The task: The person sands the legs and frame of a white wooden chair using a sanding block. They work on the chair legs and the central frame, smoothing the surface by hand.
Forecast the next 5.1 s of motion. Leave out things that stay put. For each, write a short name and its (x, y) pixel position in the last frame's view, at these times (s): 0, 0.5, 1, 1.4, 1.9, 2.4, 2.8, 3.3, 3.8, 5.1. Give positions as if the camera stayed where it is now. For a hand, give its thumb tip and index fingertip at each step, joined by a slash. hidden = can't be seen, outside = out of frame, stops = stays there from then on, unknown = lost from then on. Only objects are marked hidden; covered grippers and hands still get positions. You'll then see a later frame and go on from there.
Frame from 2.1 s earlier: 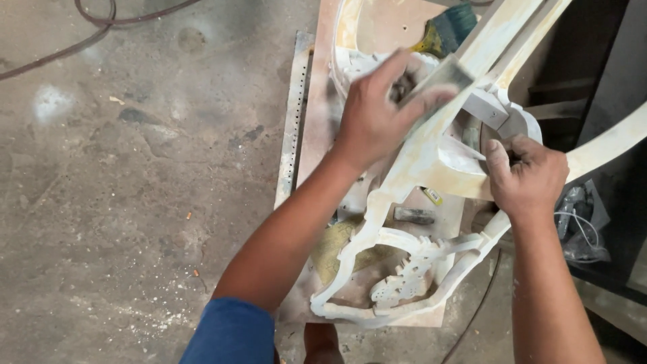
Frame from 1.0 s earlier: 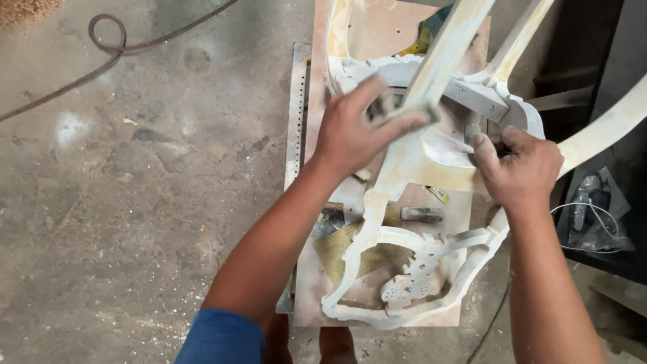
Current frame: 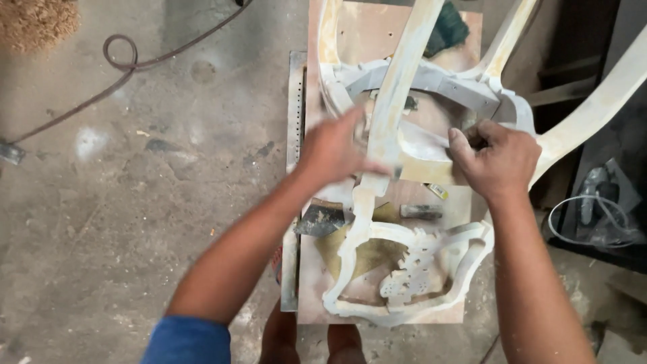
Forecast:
gray sanding block: (376, 164) (358, 197) (304, 288) (246, 309) (284, 356) (260, 326) (234, 292) (329, 153) outside outside
left hand: (394, 168)/(369, 100) (371, 215)/(340, 161) (309, 311)/(306, 276) (247, 303)/(254, 286) (174, 288)/(196, 254) outside unknown
right hand: (455, 134)/(470, 144) (450, 138)/(466, 143) (464, 163)/(487, 147) (229, 332)/(254, 292) (274, 359)/(281, 361) outside (222, 295)/(232, 308) (297, 142)/(354, 161) outside outside

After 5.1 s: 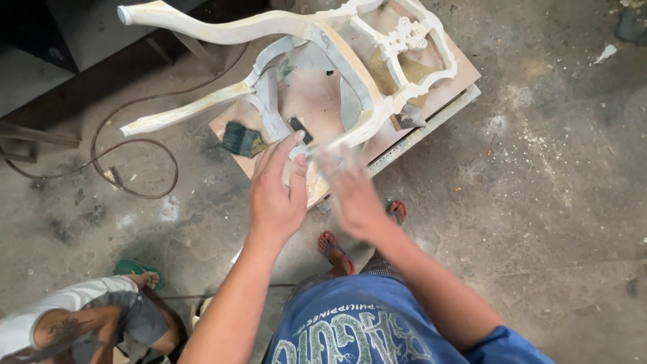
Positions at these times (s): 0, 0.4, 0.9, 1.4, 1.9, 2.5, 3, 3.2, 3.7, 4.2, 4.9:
gray sanding block: (328, 164) (368, 134) (386, 127) (388, 121) (333, 194) (329, 184) (342, 178) (350, 174) (331, 186) (332, 205) (364, 161)
left hand: (301, 157)/(302, 134) (310, 167)/(314, 142) (312, 173)/(310, 146) (313, 169)/(309, 145) (303, 175)/(292, 140) (312, 176)/(302, 143) (313, 178)/(308, 145) (313, 176)/(309, 144) (313, 175)/(311, 143) stops
right hand: (338, 193)/(314, 156) (370, 161)/(355, 124) (388, 147)/(372, 121) (395, 140)/(376, 113) (329, 220)/(306, 205) (330, 209)/(323, 175) (338, 202)/(333, 160) (344, 193)/(342, 158) (334, 208)/(324, 175) (332, 222)/(322, 186) (357, 182)/(358, 144)

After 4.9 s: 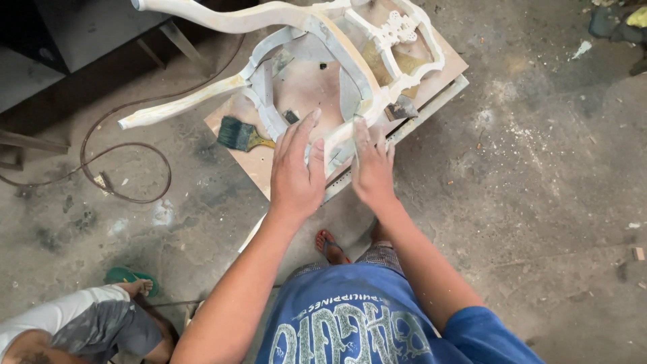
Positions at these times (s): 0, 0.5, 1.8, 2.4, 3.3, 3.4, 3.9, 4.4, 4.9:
gray sanding block: (364, 140) (334, 153) (335, 157) (345, 156) (364, 131) (341, 146) (412, 148) (366, 146) (330, 178)
left hand: (319, 142)/(319, 113) (321, 143)/(319, 117) (325, 144)/(323, 118) (326, 143)/(328, 117) (326, 142)/(328, 117) (325, 141)/(328, 116) (337, 170)/(331, 145) (331, 146)/(327, 138) (316, 138)/(312, 125)
right hand: (358, 161)/(357, 123) (333, 187)/(333, 141) (330, 187)/(333, 149) (344, 178)/(337, 139) (357, 152)/(366, 114) (334, 175)/(336, 131) (411, 143)/(415, 144) (359, 151)/(362, 128) (327, 183)/(326, 152)

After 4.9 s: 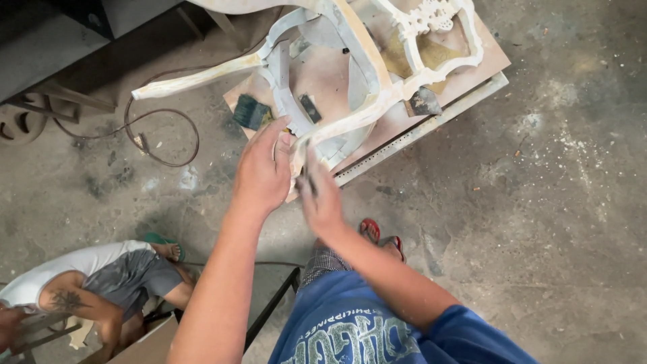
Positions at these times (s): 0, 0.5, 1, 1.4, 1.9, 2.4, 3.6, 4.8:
gray sanding block: (307, 174) (311, 189) (301, 176) (306, 174) (310, 168) (313, 169) (310, 177) (309, 174)
right hand: (302, 179)/(309, 146) (305, 196)/(304, 174) (306, 194)/(303, 158) (302, 186)/(306, 151) (312, 194)/(307, 148) (307, 178)/(304, 150) (308, 186)/(303, 161) (303, 182)/(297, 152)

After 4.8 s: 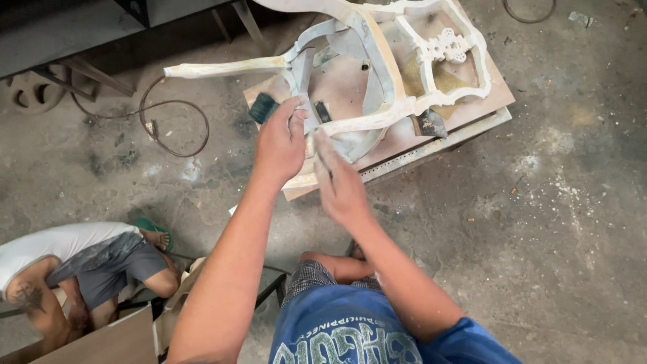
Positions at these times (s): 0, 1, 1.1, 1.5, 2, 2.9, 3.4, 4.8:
gray sanding block: (321, 155) (355, 142) (351, 142) (329, 153) (328, 160) (316, 178) (318, 177) (318, 149)
right hand: (316, 161)/(313, 133) (349, 146)/(351, 124) (343, 150)/(348, 124) (322, 162)/(326, 134) (321, 166)/(324, 138) (309, 195)/(311, 150) (318, 198)/(315, 150) (317, 168)/(318, 123)

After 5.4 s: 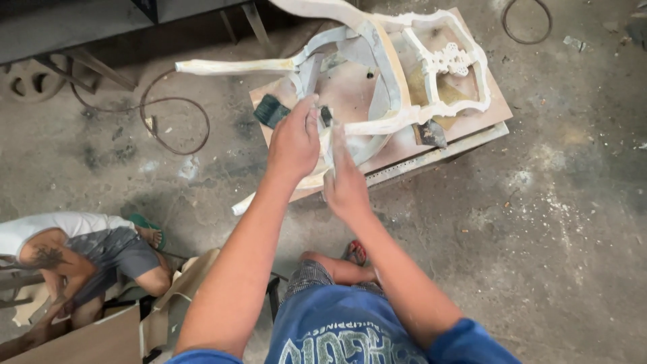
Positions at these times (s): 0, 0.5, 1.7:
gray sanding block: (333, 150) (341, 132) (398, 118)
left hand: (311, 112)/(315, 97) (310, 109)/(304, 86) (337, 128)/(317, 142)
right hand: (330, 171)/(334, 125) (345, 160)/(341, 110) (393, 133)/(396, 116)

